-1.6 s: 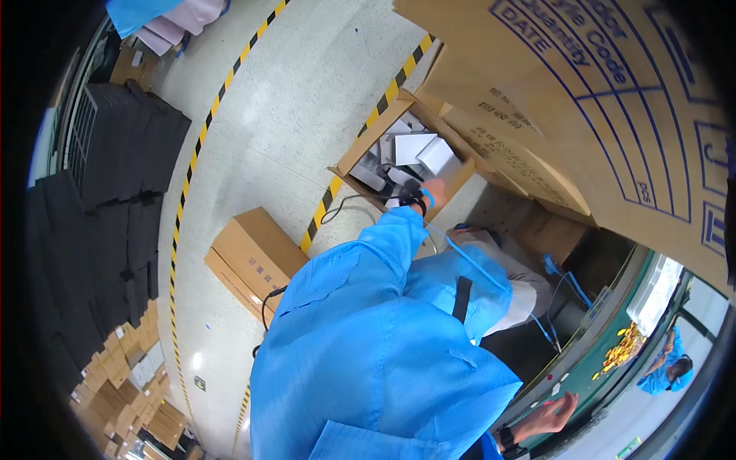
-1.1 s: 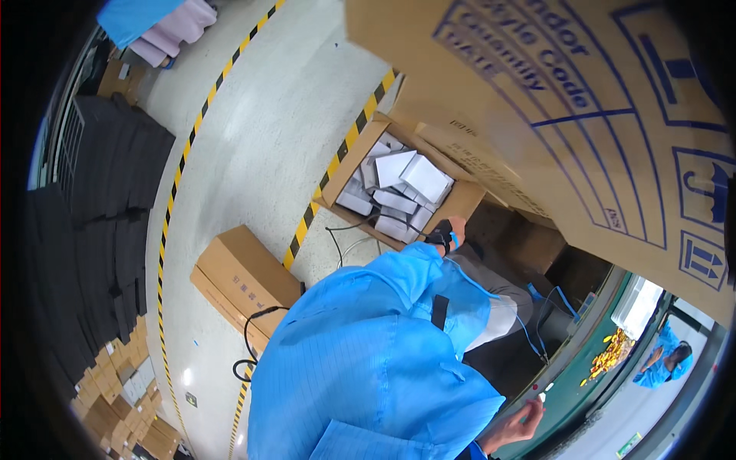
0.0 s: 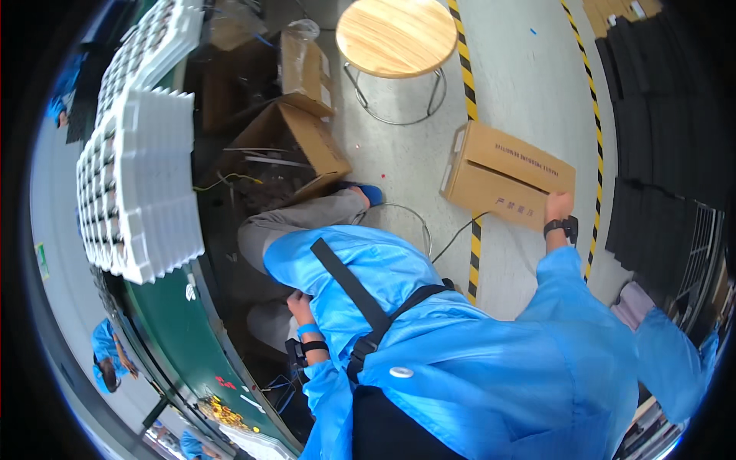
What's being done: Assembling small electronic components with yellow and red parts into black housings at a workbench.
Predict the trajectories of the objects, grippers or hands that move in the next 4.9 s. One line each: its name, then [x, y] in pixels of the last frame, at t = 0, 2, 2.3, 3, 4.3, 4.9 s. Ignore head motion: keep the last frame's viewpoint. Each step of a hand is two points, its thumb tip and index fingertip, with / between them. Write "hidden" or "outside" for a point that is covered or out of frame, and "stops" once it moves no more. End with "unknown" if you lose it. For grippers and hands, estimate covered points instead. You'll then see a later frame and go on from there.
closed cardboard box: [508, 176] [327, 209] stops
left hand: [306, 293]/[306, 293] [318, 278]/[316, 280] [310, 283]/[309, 283] [299, 338]/[302, 333] [239, 433]/[235, 433] [164, 358]/[170, 356]
right hand: [558, 194]/[559, 197] [280, 260]/[292, 247] [348, 201]/[341, 196] [260, 367]/[266, 369] [156, 326]/[146, 327] [142, 158]/[160, 164]

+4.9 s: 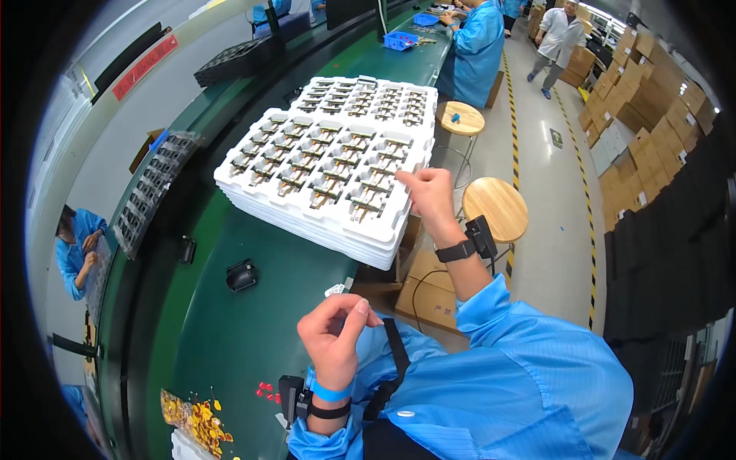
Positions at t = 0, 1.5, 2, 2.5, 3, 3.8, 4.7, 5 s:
white tray of circuit modules: [322, 164] [171, 453] outside outside outside outside stops
yellow wired coin battery: outside outside outside outside outside outside outside [282, 378]
left hand: [362, 305]/[367, 307] outside outside outside outside [256, 433]/[261, 440] outside [222, 381]/[223, 377]
right hand: [400, 176]/[407, 191] [179, 397]/[158, 384] [195, 457]/[182, 451] [196, 449]/[200, 441] [234, 385]/[236, 386] [273, 270]/[263, 264] [265, 303]/[258, 300] [234, 355]/[233, 355]

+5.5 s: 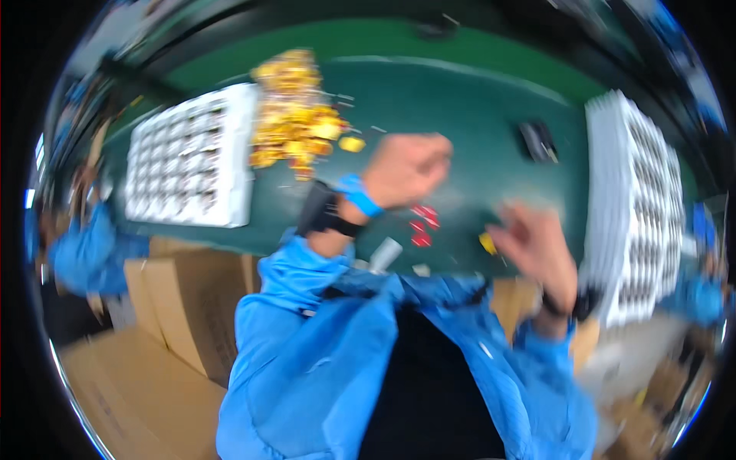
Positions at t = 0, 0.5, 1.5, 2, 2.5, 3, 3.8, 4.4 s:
black plastic housing: [435, 25] [435, 25] [435, 25] [435, 25] [452, 54] [471, 92] [474, 190] [461, 167]
yellow wired coin battery: [488, 243] [487, 213] [481, 146] [524, 131] [497, 122] [533, 130] [494, 134] [467, 180]
left hand: [444, 164]/[444, 158] [507, 176]/[492, 177] [471, 148]/[471, 166] [434, 225]/[429, 218] [440, 31]/[421, 27] [462, 112]/[451, 78] [481, 212]/[477, 190] [463, 190]/[463, 172]
right hand: [494, 233]/[505, 224] [502, 177]/[504, 186] [494, 146]/[490, 163] [529, 126]/[525, 145] [497, 125]/[495, 132] [531, 135]/[524, 142] [499, 144]/[497, 149] [480, 184]/[480, 184]

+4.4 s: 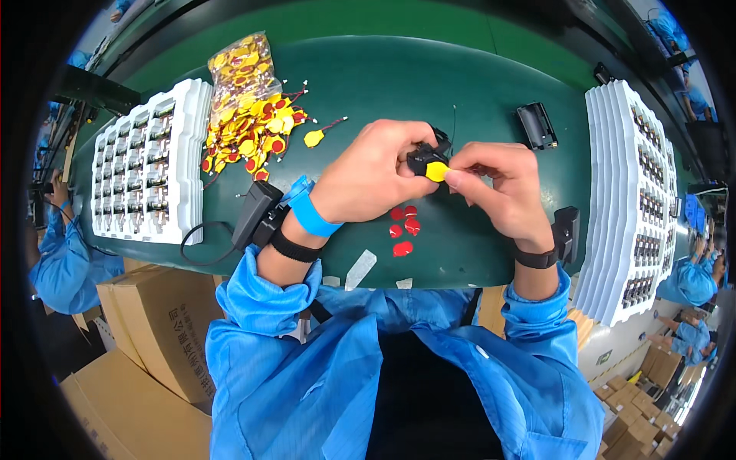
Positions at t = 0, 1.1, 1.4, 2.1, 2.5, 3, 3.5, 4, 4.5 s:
black plastic housing: [427, 156] [431, 157] [422, 126] hidden hidden hidden [413, 139] [421, 144] [427, 163]
yellow wired coin battery: [436, 171] [444, 140] [445, 134] hidden hidden hidden hidden hidden hidden
circuit module with orange ribbon: hidden hidden [176, 196] [175, 196] [175, 156] [228, 94] [493, 113] [463, 141] [445, 144]
left hand: [433, 183]/[430, 161] [444, 160]/[444, 158] [441, 136]/[437, 125] [445, 135]/[453, 111] [453, 148]/[462, 114] [427, 129]/[433, 109] [420, 170]/[413, 116] [407, 175]/[409, 113] [414, 189]/[421, 131]
right hand: [453, 174]/[453, 174] [440, 163]/[437, 112] [489, 129]/[483, 69] [165, 200]/[170, 180] [167, 158]/[187, 153] [203, 127]/[208, 105] [493, 118]/[486, 125] [466, 154]/[471, 151] [450, 159]/[457, 161]

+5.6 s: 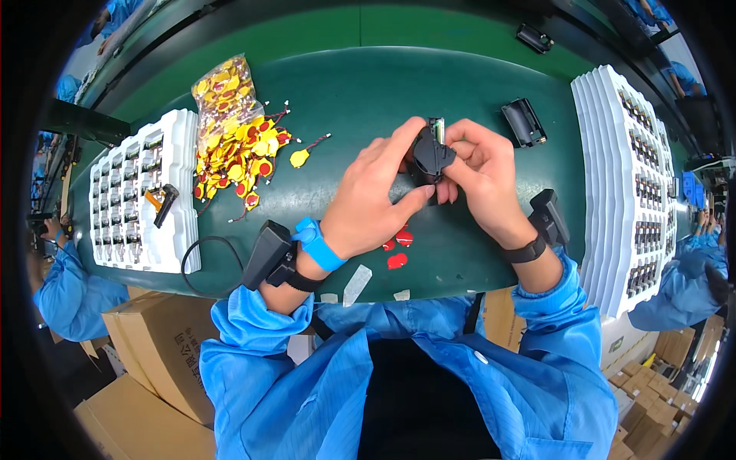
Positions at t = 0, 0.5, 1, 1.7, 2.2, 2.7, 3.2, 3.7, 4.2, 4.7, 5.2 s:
black plastic housing: [427, 155] [396, 174] [396, 168] [391, 174] [404, 179] [408, 187] [391, 196] [394, 43] [366, 11] [332, 10] [332, 10]
yellow wired coin battery: hidden hidden hidden hidden hidden hidden hidden hidden [363, 24] [326, 25] [326, 25]
yellow wired coin battery: [299, 158] [299, 158] [299, 158] [299, 158] [299, 158] [299, 158] [299, 158] [299, 158] [299, 158] [291, 157] [284, 157]
circuit module with orange ribbon: [438, 135] [458, 151] [431, 156] [422, 156] [428, 166] [429, 165] [413, 172] [414, 39] [380, 6] [350, 6] [350, 6]
left hand: [424, 192]/[422, 126] [384, 139]/[391, 137] [399, 159]/[393, 145] [406, 157]/[391, 144] [410, 165]/[398, 156] [421, 170]/[404, 163] [408, 162]/[404, 155] [368, 120]/[342, 97] [388, 132]/[380, 130] [382, 158]/[382, 157] [369, 191]/[365, 183]
right hand: [438, 154]/[441, 154] [456, 148]/[458, 155] [438, 168]/[450, 171] [428, 169]/[438, 178] [426, 177]/[445, 186] [431, 174]/[446, 182] [421, 173]/[438, 185] [423, 43]/[437, 58] outside/[408, 11] [328, 151]/[337, 141] [295, 179]/[306, 169]

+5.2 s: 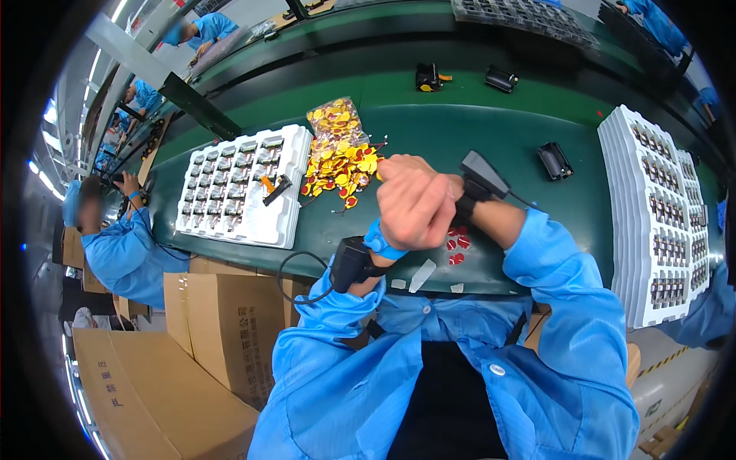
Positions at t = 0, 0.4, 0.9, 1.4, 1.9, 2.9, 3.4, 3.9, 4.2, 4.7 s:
black plastic housing: [500, 79] [500, 79] [500, 79] [500, 79] [500, 79] [515, 140] [477, 171] [486, 169] [477, 172] hidden
yellow wired coin battery: [379, 175] [385, 179] [446, 186] [484, 162] [524, 137] [519, 142] [480, 191] [484, 195] [491, 184] hidden
red adhesive backing: hidden hidden hidden hidden [476, 169] [466, 217] [466, 217] [466, 217] [466, 217] hidden
left hand: [443, 190]/[442, 182] [352, 127]/[353, 126] [446, 173]/[441, 187] [476, 164]/[481, 169] [467, 172]/[468, 175] [507, 158]/[506, 157] [479, 200]/[480, 186] [488, 185]/[484, 191] [495, 177]/[489, 187] [491, 174]/[490, 169]
right hand: [385, 192]/[394, 188] [390, 183]/[399, 174] [454, 189]/[457, 202] [495, 163]/[492, 176] [536, 142]/[530, 158] [527, 146]/[518, 153] [489, 192]/[491, 194] [489, 192]/[480, 161] [499, 175]/[492, 151] [293, 175]/[317, 170]

